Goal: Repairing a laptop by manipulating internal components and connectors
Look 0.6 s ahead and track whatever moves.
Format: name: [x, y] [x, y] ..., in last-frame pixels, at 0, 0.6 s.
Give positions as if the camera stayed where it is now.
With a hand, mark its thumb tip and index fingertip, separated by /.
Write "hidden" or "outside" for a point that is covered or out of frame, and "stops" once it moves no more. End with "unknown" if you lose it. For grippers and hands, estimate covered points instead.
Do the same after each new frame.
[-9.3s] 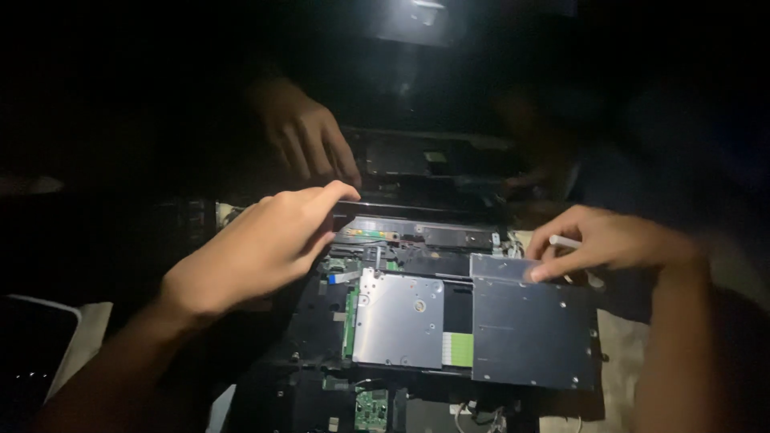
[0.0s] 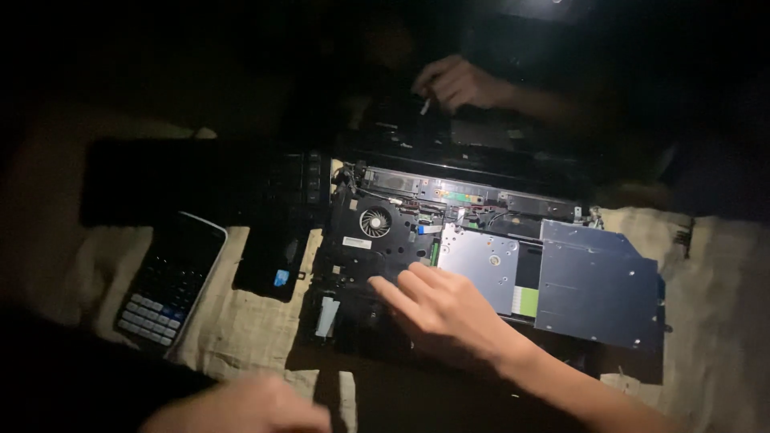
left hand: outside [473, 61]/[451, 10]
right hand: [408, 280]/[380, 277] [367, 282]/[371, 281]

